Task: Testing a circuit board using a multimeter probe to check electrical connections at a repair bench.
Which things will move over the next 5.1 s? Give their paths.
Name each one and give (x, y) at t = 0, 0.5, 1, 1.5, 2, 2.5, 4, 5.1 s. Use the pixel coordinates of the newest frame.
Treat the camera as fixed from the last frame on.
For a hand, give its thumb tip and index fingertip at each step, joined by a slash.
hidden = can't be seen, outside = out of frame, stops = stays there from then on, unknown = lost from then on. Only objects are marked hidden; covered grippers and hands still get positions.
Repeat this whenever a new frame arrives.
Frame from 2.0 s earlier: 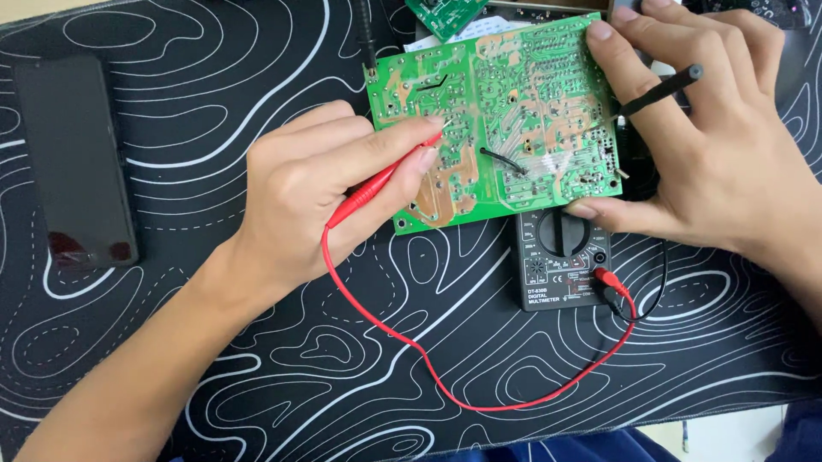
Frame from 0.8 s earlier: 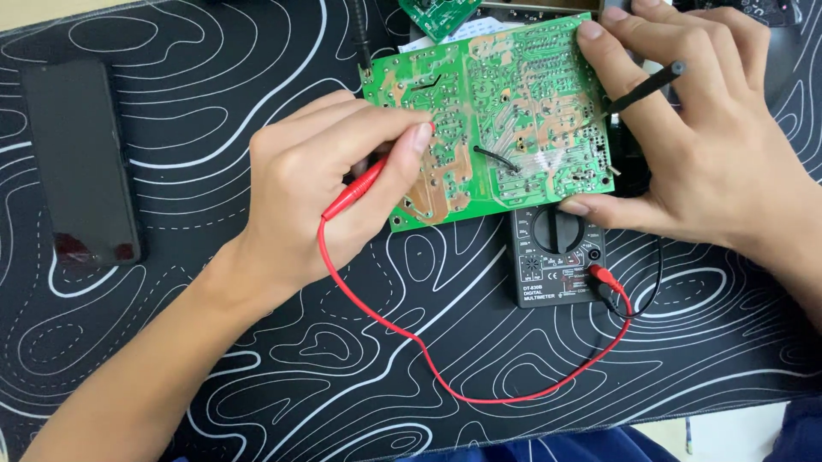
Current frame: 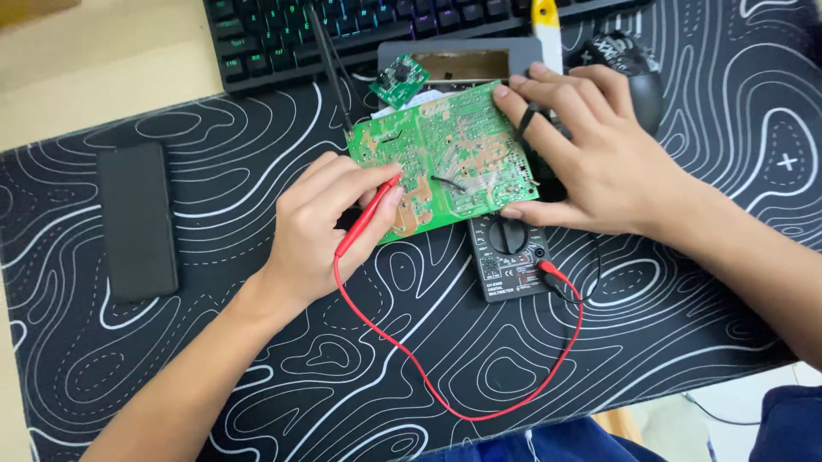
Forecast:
right hand: (504, 216)/(501, 93) (585, 96)/(598, 17) (610, 94)/(615, 36) (611, 95)/(618, 38) (608, 96)/(626, 32) (605, 96)/(634, 36) (536, 182)/(536, 114) (536, 194)/(536, 109)

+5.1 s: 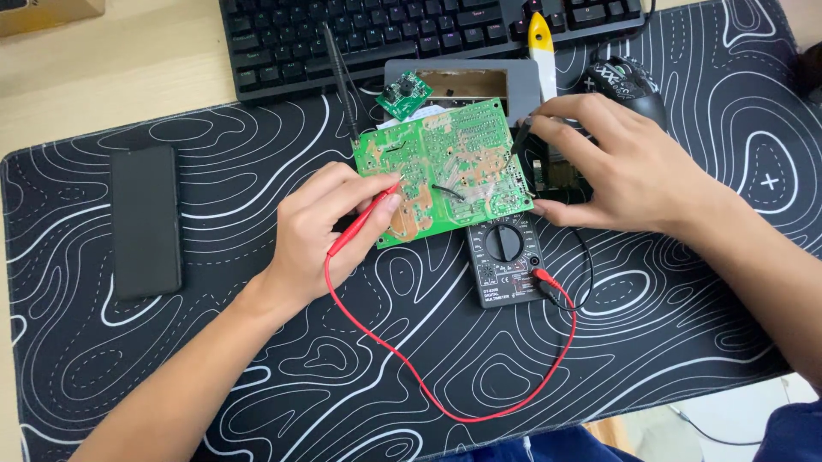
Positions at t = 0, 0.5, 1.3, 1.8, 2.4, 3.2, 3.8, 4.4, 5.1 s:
right hand: (533, 203)/(534, 123) (533, 202)/(534, 124) (596, 107)/(600, 59) (592, 105)/(599, 58) (535, 183)/(528, 110) (534, 219)/(529, 126) (528, 218)/(514, 125) stops

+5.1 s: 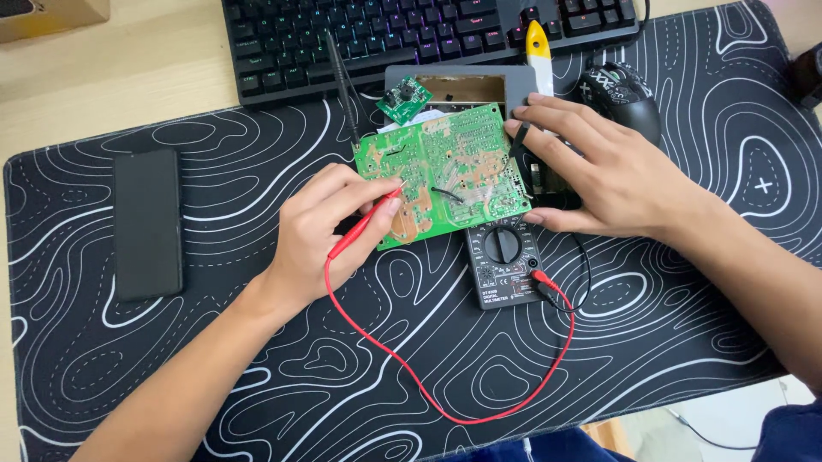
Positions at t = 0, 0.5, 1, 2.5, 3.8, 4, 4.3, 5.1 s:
red multimeter probe: (363, 223) (358, 216) (359, 218) (354, 200) (355, 198) (352, 197) (344, 193) (345, 193)
left hand: (394, 200)/(400, 188) (385, 192)/(385, 183) (389, 196)/(390, 190) (384, 181)/(385, 173) (381, 175)/(382, 169) (382, 176)/(383, 167) (379, 177)/(381, 165) (378, 177)/(379, 162)

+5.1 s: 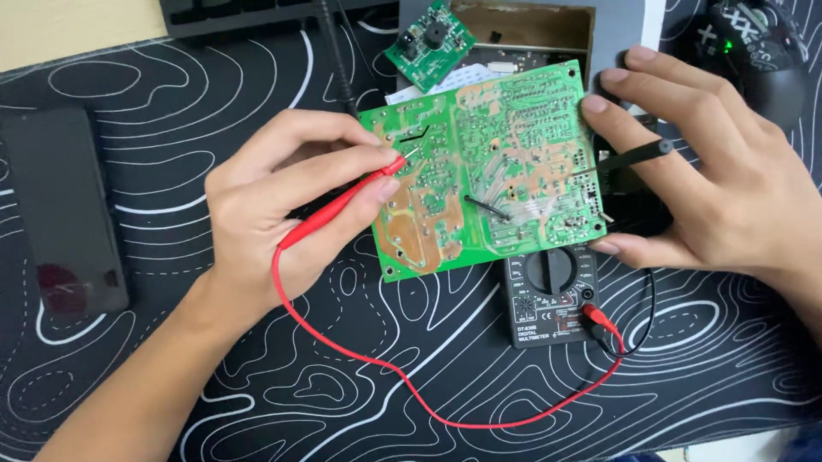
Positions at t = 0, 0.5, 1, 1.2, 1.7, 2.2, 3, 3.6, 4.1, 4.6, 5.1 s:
red multimeter probe: (342, 203) (341, 202) (342, 205) (342, 208) (345, 216) (333, 213) (308, 211) (293, 204) (300, 201) (281, 201) (283, 200)
left hand: (392, 176)/(394, 156) (393, 177)/(395, 157) (393, 184)/(398, 162) (394, 187)/(399, 166) (398, 198)/(404, 173) (383, 191)/(391, 179) (364, 199)/(372, 176) (350, 204)/(364, 179) (355, 197)/(367, 175) (344, 197)/(351, 181) (343, 197)/(351, 180)

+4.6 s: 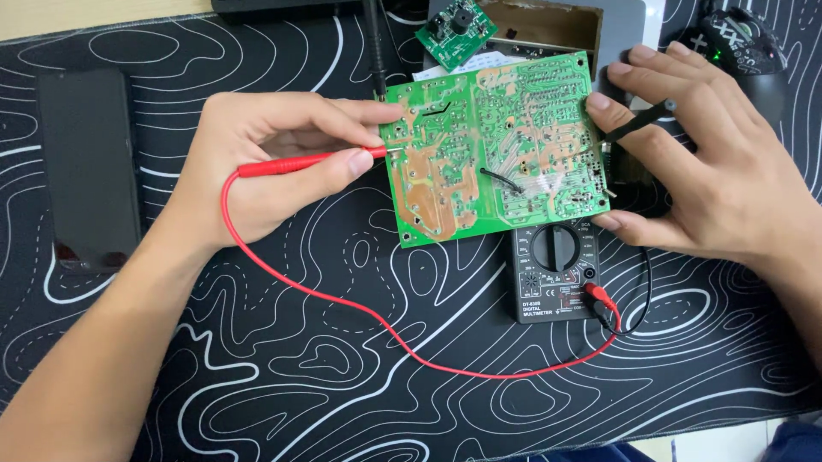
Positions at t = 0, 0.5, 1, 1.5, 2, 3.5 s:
red multimeter probe: (312, 162) (313, 161) (304, 159) (303, 150) stops
left hand: (369, 163)/(377, 149) (368, 163)/(377, 148) (362, 159)/(368, 149) (361, 146)/(364, 137) (359, 142)/(360, 135) (368, 148)/(370, 135)

